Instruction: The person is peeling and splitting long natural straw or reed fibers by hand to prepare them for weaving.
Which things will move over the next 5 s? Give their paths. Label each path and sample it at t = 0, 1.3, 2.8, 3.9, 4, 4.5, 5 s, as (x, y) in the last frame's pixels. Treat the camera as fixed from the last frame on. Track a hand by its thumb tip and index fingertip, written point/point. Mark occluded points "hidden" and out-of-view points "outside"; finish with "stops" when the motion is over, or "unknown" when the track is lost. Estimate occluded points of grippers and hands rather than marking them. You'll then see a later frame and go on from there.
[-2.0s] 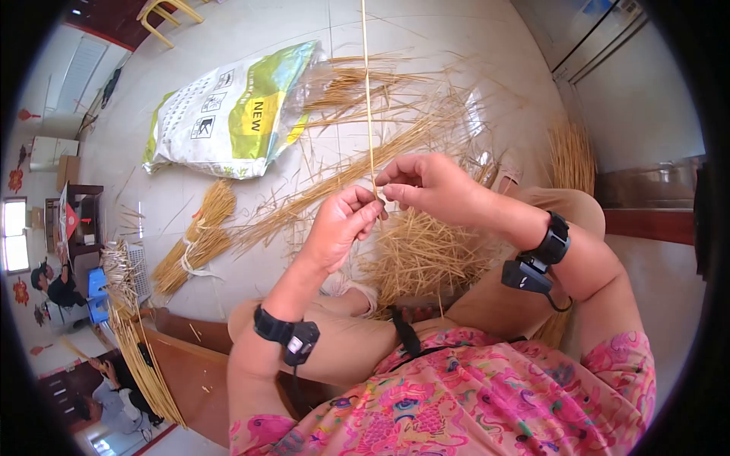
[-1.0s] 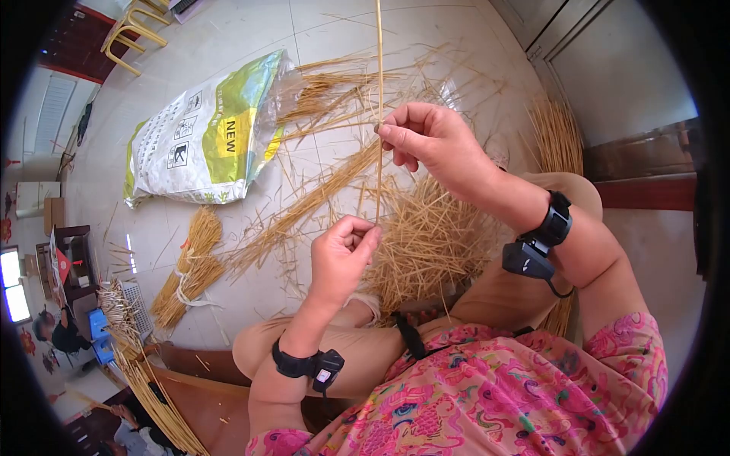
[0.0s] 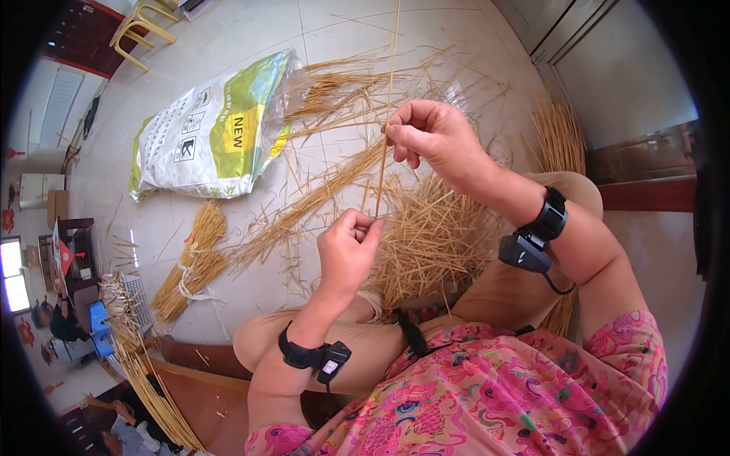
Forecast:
long straw stalk: (390, 97) (386, 102) (388, 103) (376, 96) (372, 97) (337, 113) (343, 113)
short straw sheath: hidden hidden (386, 159) (375, 155) (375, 153) (370, 154) (383, 149)
right hand: (392, 132)/(393, 136) (386, 160)/(388, 164) (387, 159)/(389, 171) (378, 203)/(383, 207) stops

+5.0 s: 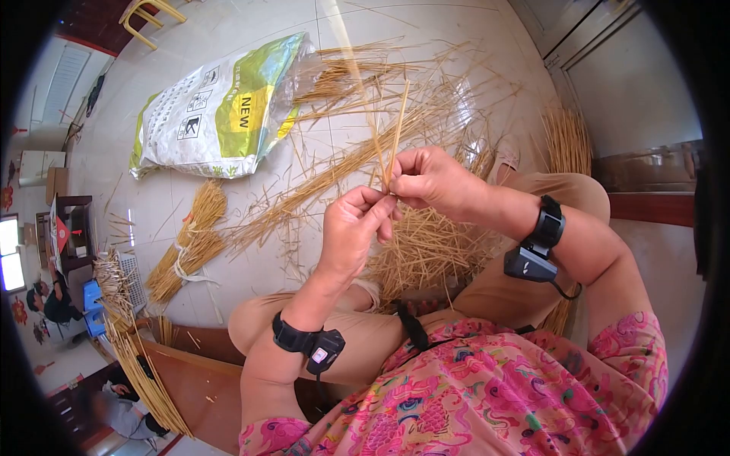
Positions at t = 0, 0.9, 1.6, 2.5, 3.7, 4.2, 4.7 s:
long straw stalk: (360, 89) (380, 70) (360, 76) hidden hidden hidden hidden
left hand: (389, 198)/(391, 203) (385, 198)/(393, 202) (385, 195)/(393, 197) (376, 189)/(368, 176) (317, 210)/(316, 204) (321, 176)/(320, 170) (338, 189)/(336, 186)
right hand: (387, 186)/(393, 190) (388, 181)/(396, 190) (387, 158)/(390, 169) (617, 275)/(617, 275) (435, 238)/(428, 219) (416, 203)/(417, 186) (418, 215)/(418, 196)

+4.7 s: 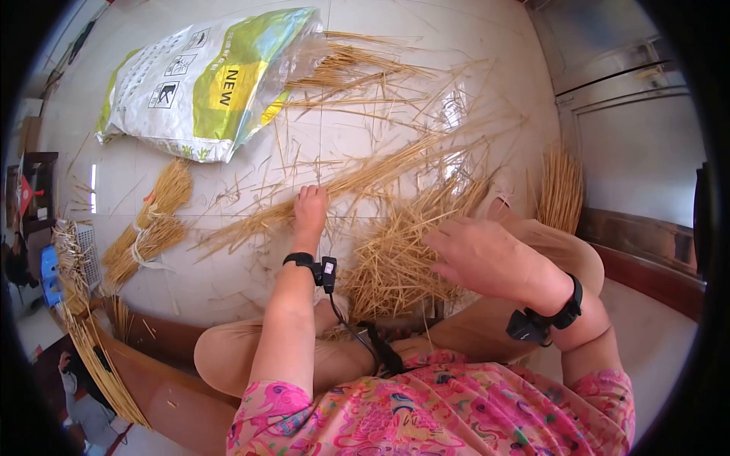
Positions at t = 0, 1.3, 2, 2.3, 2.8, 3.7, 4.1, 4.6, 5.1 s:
long straw stalk: hidden (260, 324) (310, 315) (312, 276) hidden (454, 93) (468, 108) (522, 100) (510, 117)
left hand: (324, 195)/(322, 193) (174, 385)/(172, 374) (187, 430)/(185, 428) outside outside (422, 278)/(425, 260) (405, 280)/(415, 275) (418, 287)/(425, 283) (422, 287)/(428, 285)
right hand: (442, 268)/(446, 248) (445, 261)/(440, 238) (430, 199)/(414, 168) (425, 146)/(418, 120) (428, 132)/(421, 124) (430, 273)/(422, 277) (419, 258)/(400, 251) (493, 209)/(479, 183) (468, 223)/(458, 224)

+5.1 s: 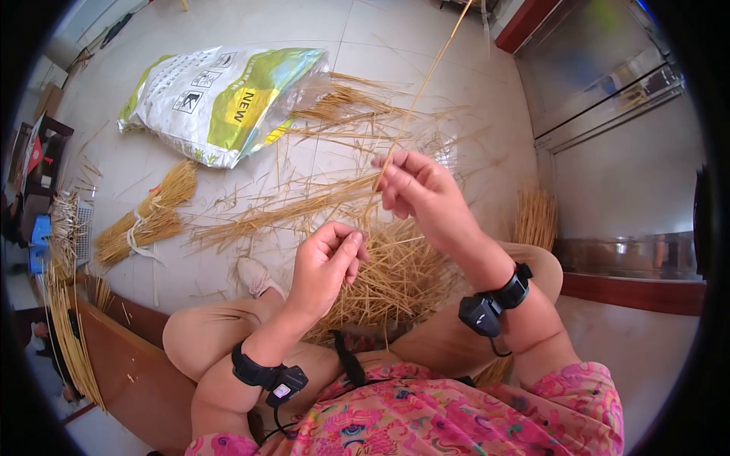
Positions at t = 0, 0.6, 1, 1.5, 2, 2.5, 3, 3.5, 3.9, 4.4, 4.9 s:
long straw stalk: (414, 103) (398, 121) (419, 128) (409, 125) (403, 116) (408, 107) (390, 96) (325, 128) (377, 118) (400, 124) (375, 122)
left hand: (358, 236)/(365, 238) (349, 226)/(353, 230) (346, 226)/(350, 229) (348, 233)/(349, 236) (348, 235)/(351, 241) (361, 241)/(364, 244) (354, 235)/(361, 242) (332, 221)/(342, 227) (351, 234)/(352, 237) (349, 235)/(350, 240) (354, 233)/(361, 238)
right hand: (384, 173)/(379, 176) (359, 212)/(359, 214) (357, 215)/(358, 217) (356, 223)/(356, 225) (372, 193)/(369, 195) (394, 166)/(386, 169) (383, 184)/(383, 191) (368, 231)/(367, 220) (362, 223)/(361, 216) (360, 221)/(361, 223) (362, 215)/(364, 227)

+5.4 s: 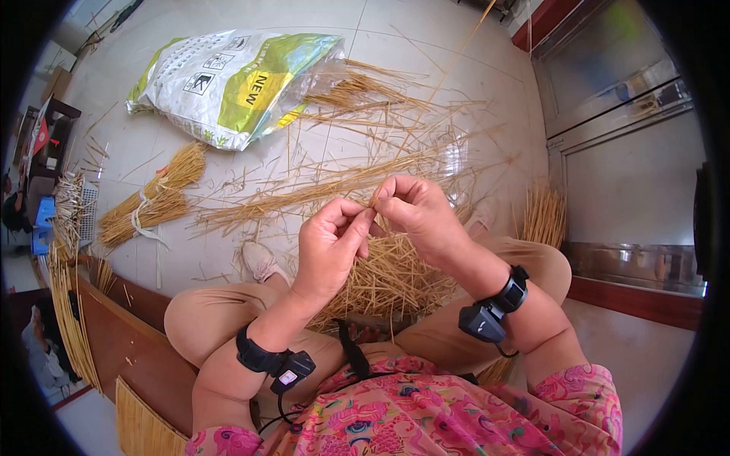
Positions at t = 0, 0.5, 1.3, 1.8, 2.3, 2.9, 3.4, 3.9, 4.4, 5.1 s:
long straw stalk: (428, 105) (406, 103) (394, 103) (283, 147) (287, 121) (321, 107) (293, 101) (461, 98) (491, 123) (484, 116)
left hand: (368, 213)/(371, 220) (369, 213)/(371, 220) (366, 217)/(376, 222) (363, 202)/(362, 198) (326, 185)/(334, 177) (355, 199)/(362, 194) (337, 188)/(344, 183) (365, 219)/(364, 215) (358, 182)/(366, 174) (333, 182)/(336, 171)
right hand: (378, 201)/(378, 205) (378, 202)/(380, 207) (383, 200)/(382, 204) (374, 210)/(379, 212) (370, 227)/(366, 224) (364, 209)/(371, 224) (372, 227)/(373, 222) (429, 127)/(416, 125) (411, 162)/(398, 143) (463, 133)/(448, 121)

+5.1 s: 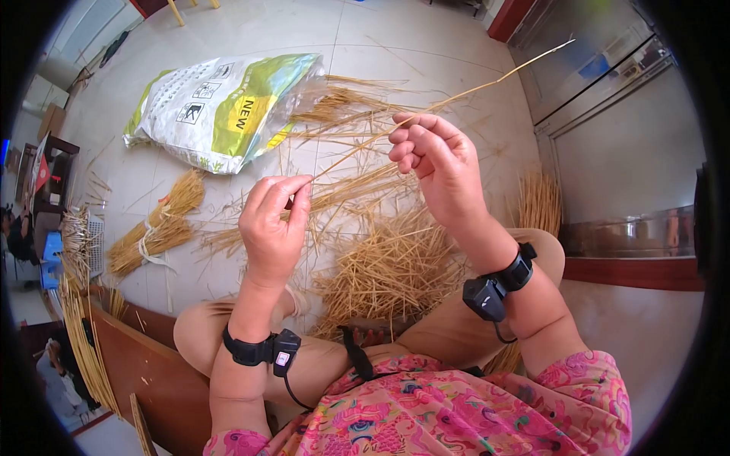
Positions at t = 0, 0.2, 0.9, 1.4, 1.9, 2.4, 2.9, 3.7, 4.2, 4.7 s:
long straw stalk: (433, 107) (431, 108) (428, 123) (425, 176) (425, 116) (286, 152) (242, 133) (248, 97) (451, 97) (415, 134)
left hand: (306, 189)/(306, 180) (307, 190)/(306, 183) (330, 199)/(332, 195) (326, 198)/(326, 194) (328, 198)/(325, 188) (350, 164)/(356, 149) (319, 164)/(325, 155) (286, 165)/(291, 158) (335, 186)/(339, 176) (334, 182)/(336, 174)
right hand: (415, 127)/(401, 119) (406, 129)/(395, 125) (389, 150)/(376, 161) (360, 227)/(358, 222) (364, 179)/(360, 172) (355, 178)/(358, 171) (351, 176)/(351, 177) (356, 202)/(355, 186) (478, 83)/(469, 77) (409, 138)/(399, 137)

